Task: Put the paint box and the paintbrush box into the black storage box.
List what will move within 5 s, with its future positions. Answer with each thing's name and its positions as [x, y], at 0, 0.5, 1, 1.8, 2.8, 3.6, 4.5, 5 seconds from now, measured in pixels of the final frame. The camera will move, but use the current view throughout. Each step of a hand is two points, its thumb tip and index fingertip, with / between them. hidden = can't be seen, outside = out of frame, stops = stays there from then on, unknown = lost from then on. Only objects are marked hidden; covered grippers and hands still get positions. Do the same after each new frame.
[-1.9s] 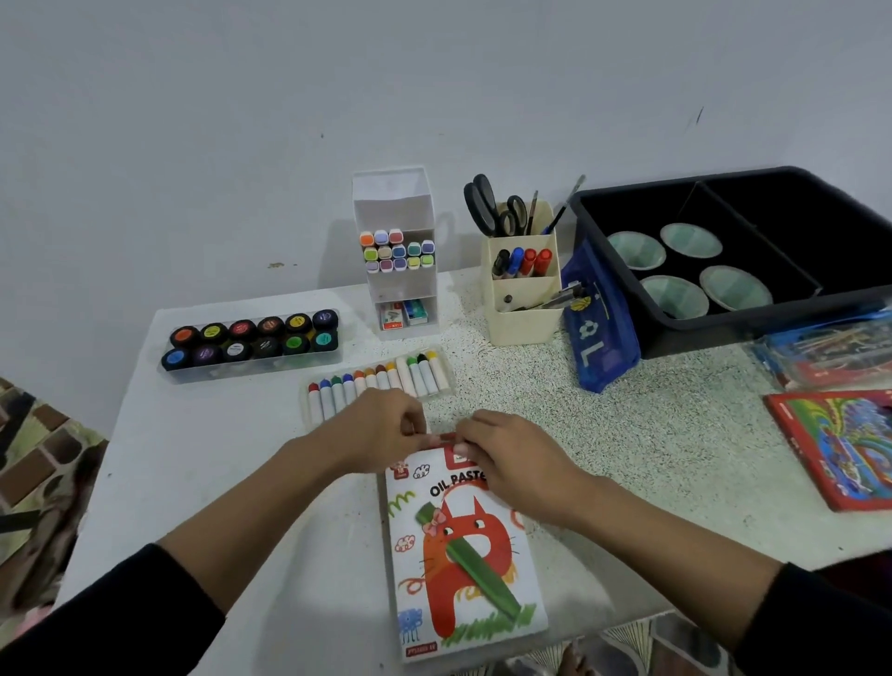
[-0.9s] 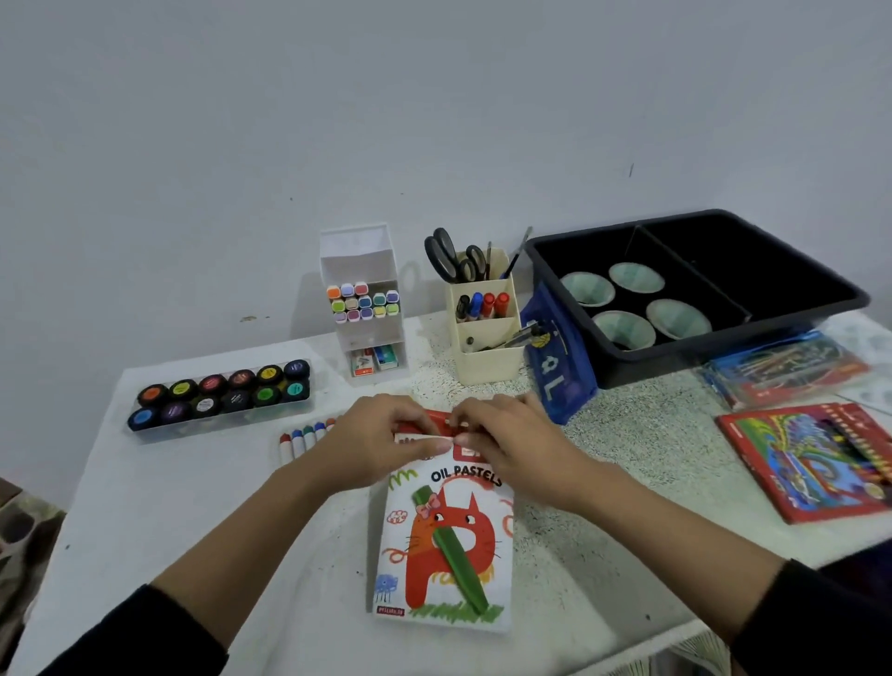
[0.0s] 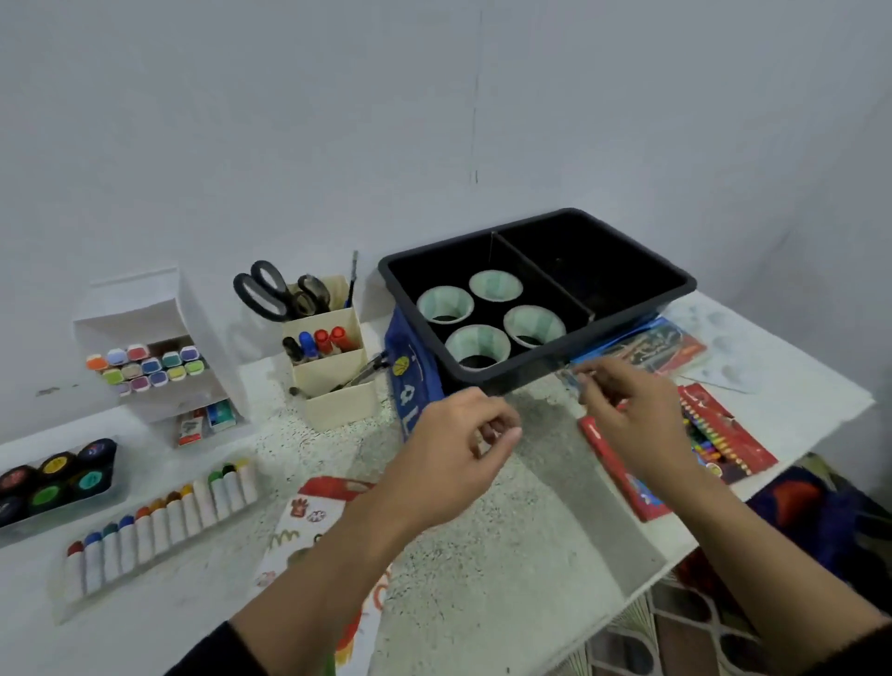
clear plastic paint set lid: [644, 353] [644, 353] [650, 358] [529, 405] outside outside outside outside
blue and red watercolor box with paintbrush picture: [634, 351] [634, 351] [638, 355] [538, 430] [263, 587] [267, 593] stops
left hand: [518, 429]/[520, 429] [654, 379]/[637, 348] [655, 383]/[635, 345] [555, 458]/[518, 406] outside outside outside outside
right hand: [582, 378]/[574, 376] [680, 329]/[684, 320] [691, 299]/[675, 315] [612, 372]/[608, 366] [284, 503]/[277, 482] [46, 501]/[55, 437] [59, 512]/[59, 454] [80, 460]/[86, 444]

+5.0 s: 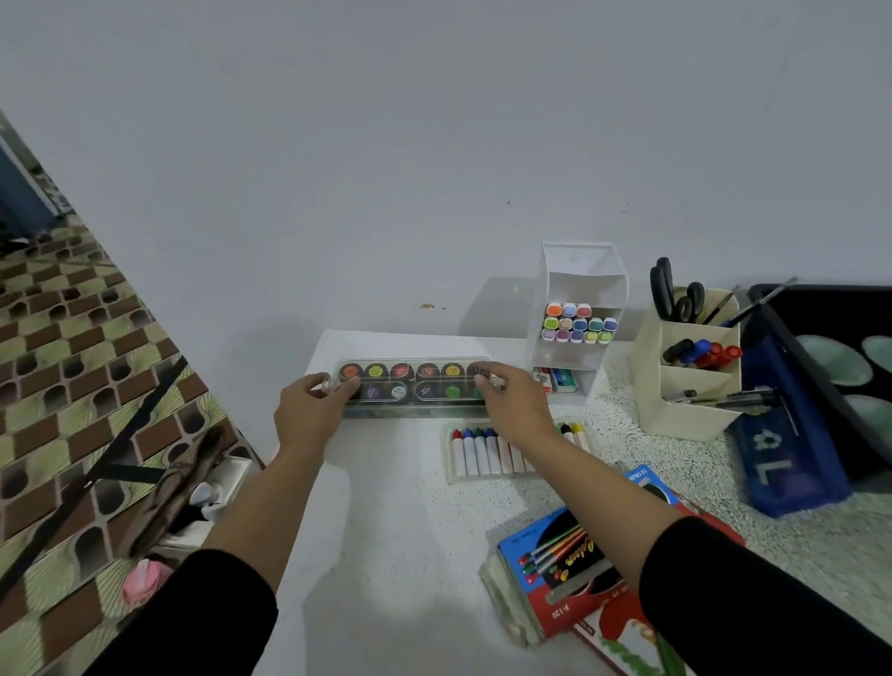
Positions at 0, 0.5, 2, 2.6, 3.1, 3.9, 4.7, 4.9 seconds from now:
clear tray of paint pots: [413, 389] [413, 389] [427, 400] stops
clear plastic paint set lid: [413, 383] [415, 380] [428, 396] stops
blue and red watercolor box with paintbrush picture: [592, 555] [592, 555] [592, 555] [605, 556] [669, 494] [654, 487] [663, 489] [662, 489]
tray of white paint tubes: [516, 450] [516, 450] [516, 450] [529, 455] [509, 458] [499, 468] stops
left hand: [353, 373]/[326, 373] [354, 365]/[334, 372] [443, 404]/[443, 382] [556, 502]/[553, 428] [559, 482]/[542, 453] [566, 502]/[546, 444] [551, 499]/[522, 456] [551, 495]/[528, 452]
right hand: [482, 373]/[478, 362] [480, 379]/[488, 384] [548, 422]/[538, 408] [639, 595]/[588, 493] [676, 536]/[646, 451] [657, 527]/[633, 443] [672, 524]/[640, 434] [671, 524]/[639, 436]

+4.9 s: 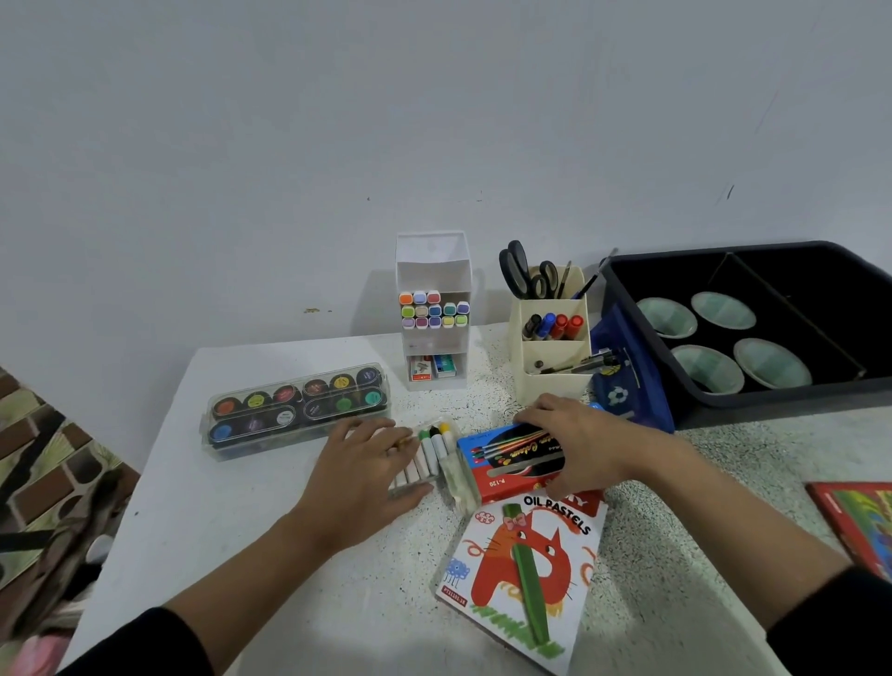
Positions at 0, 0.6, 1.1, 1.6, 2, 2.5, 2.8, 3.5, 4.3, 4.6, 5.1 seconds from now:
blue and red watercolor box with paintbrush picture: [534, 456] [532, 453] [543, 446] [535, 442] [509, 441] [480, 443] [472, 441] [454, 451] stops
tray of white paint tubes: [393, 464] [391, 461] [393, 462] [383, 454] [372, 467] [342, 481] [328, 482] [322, 483] [334, 489] stops
left hand: [428, 481]/[410, 443] [427, 473]/[418, 451] [450, 482]/[435, 419] [419, 469]/[411, 415] [410, 485]/[403, 424] [383, 495]/[380, 441] [368, 499]/[370, 435] [375, 511]/[377, 427] [362, 492]/[372, 471] [375, 508]/[372, 479] [376, 503]/[373, 472]
right hand: [534, 487]/[506, 410] [531, 484]/[505, 406] [549, 478]/[518, 396] [528, 477]/[503, 403] [498, 474]/[476, 406] [476, 477]/[453, 406] [463, 474]/[433, 402] [445, 480]/[414, 410] stops

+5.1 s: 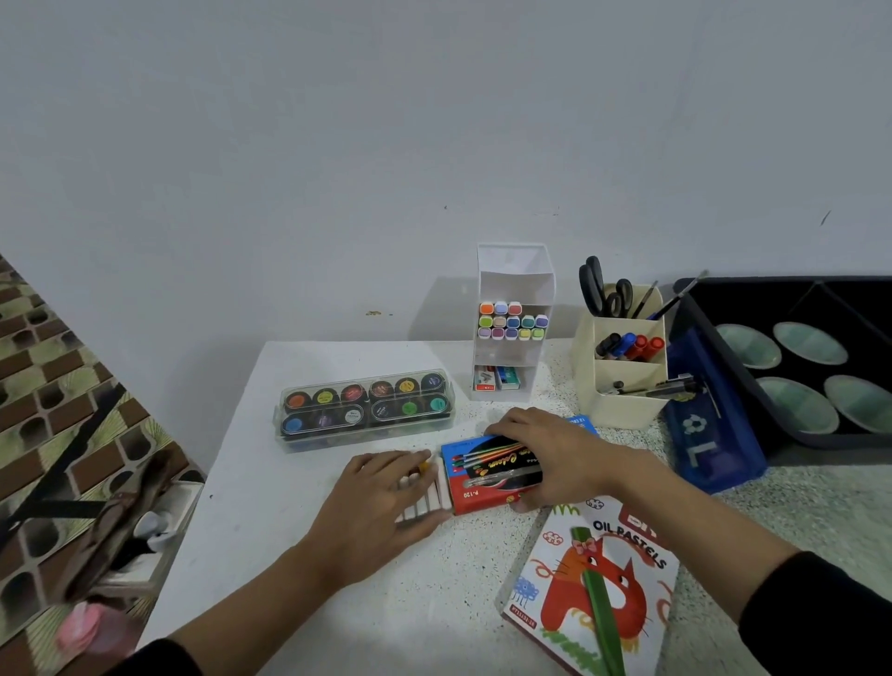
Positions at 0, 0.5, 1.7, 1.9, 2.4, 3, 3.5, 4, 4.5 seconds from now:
blue and red watercolor box with paintbrush picture: [519, 466] [519, 466] [523, 454] [522, 453] [511, 447] [505, 456] [512, 453] [514, 457] [518, 459]
tray of white paint tubes: [401, 495] [393, 496] [424, 453] [426, 450] hidden hidden hidden hidden hidden
left hand: [443, 513]/[435, 479] [417, 527]/[413, 447] [368, 449]/[374, 429] [377, 447]/[378, 428] [418, 424]/[427, 425] [400, 432]/[418, 443] [422, 440]/[424, 438] [434, 446]/[432, 450] [436, 448]/[439, 443]
right hand: [507, 499]/[481, 424] [502, 502]/[479, 425] [490, 494]/[481, 410] [490, 489]/[480, 407] [477, 482]/[470, 398] [479, 494]/[467, 407] [480, 493]/[473, 403] [483, 493]/[475, 403] [490, 497]/[475, 410]

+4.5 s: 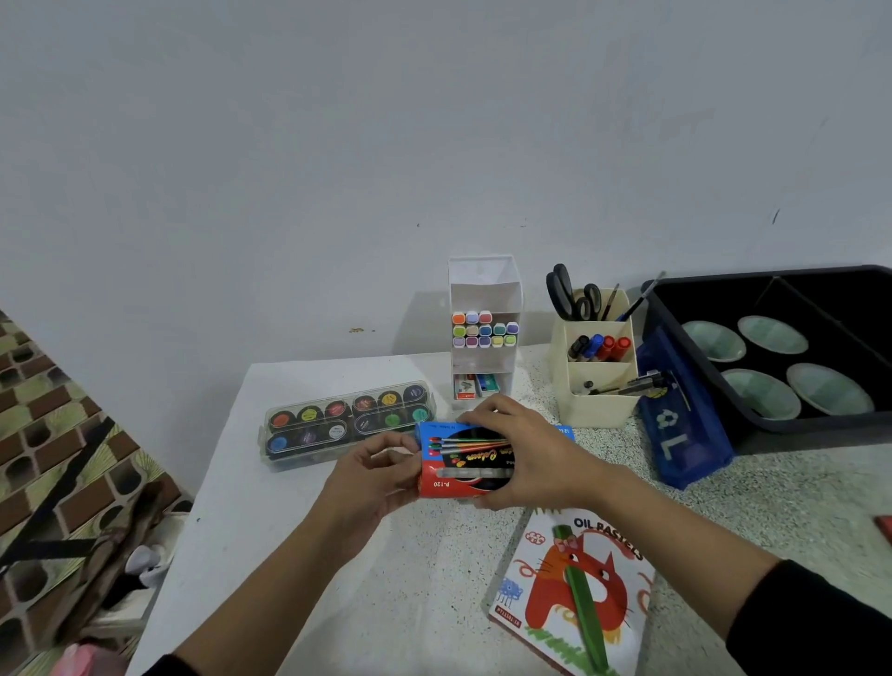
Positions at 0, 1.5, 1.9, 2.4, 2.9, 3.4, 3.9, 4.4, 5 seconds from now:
clear tray of paint pots: [347, 424] [347, 424] [347, 424] [347, 424] [347, 424] [347, 424] [353, 424] [392, 514] [456, 490]
clear plastic paint set lid: [347, 420] [347, 420] [347, 420] [347, 420] [347, 420] [347, 420] [353, 420] [392, 512] [456, 489]
blue and red watercolor box with paintbrush picture: [496, 461] [484, 469] [483, 467] [490, 476] [528, 497] [581, 490] [508, 485] [468, 489] [544, 438]
left hand: [416, 456]/[419, 451] [411, 441]/[404, 422] [409, 446]/[411, 418] [421, 408]/[434, 401] [461, 432]/[469, 433] [534, 508]/[532, 508] [386, 409]/[360, 375] [418, 469]/[374, 491] [464, 426]/[427, 429]
right hand: [470, 500]/[453, 417] [466, 492]/[461, 417] [480, 456]/[479, 421] [485, 452]/[485, 439] [522, 464]/[520, 458] [585, 448]/[575, 437] [520, 463]/[526, 447] [476, 475]/[479, 455] [553, 402]/[547, 382]

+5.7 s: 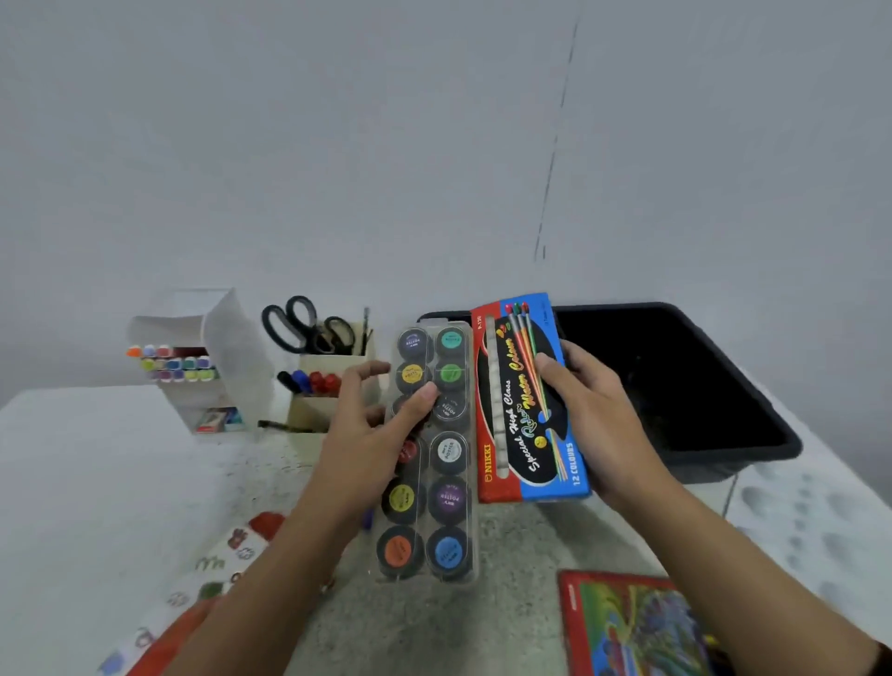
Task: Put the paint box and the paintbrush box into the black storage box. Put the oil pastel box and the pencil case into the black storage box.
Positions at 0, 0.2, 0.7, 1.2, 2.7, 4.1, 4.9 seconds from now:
white and red oil pastel box: [202, 613] [202, 613] [202, 613] [202, 613] [202, 613] [186, 621] [406, 661]
clear tray of paint pots: [428, 450] [548, 403] [633, 340] [623, 400] [615, 401] stops
clear plastic paint set lid: [428, 449] [548, 401] [633, 339] [623, 399] [615, 400] stops
blue and red watercolor box with paintbrush picture: [527, 399] [633, 365] [695, 362] [670, 395] [661, 406] stops
red colored pencil pack: [648, 630] [648, 630] [648, 630] [648, 630] [648, 630] [419, 648] outside
left hand: [435, 387]/[403, 368] [551, 349]/[521, 327] [643, 298]/[588, 274] [607, 384]/[594, 342] [540, 480]/[538, 475] [213, 545]/[216, 508] [418, 598]/[382, 578]
right hand: [539, 353]/[526, 353] [646, 322]/[625, 332] [690, 328]/[680, 334] [672, 388]/[682, 342] [614, 615]/[594, 544] [413, 572]/[402, 562] [448, 635]/[473, 544]

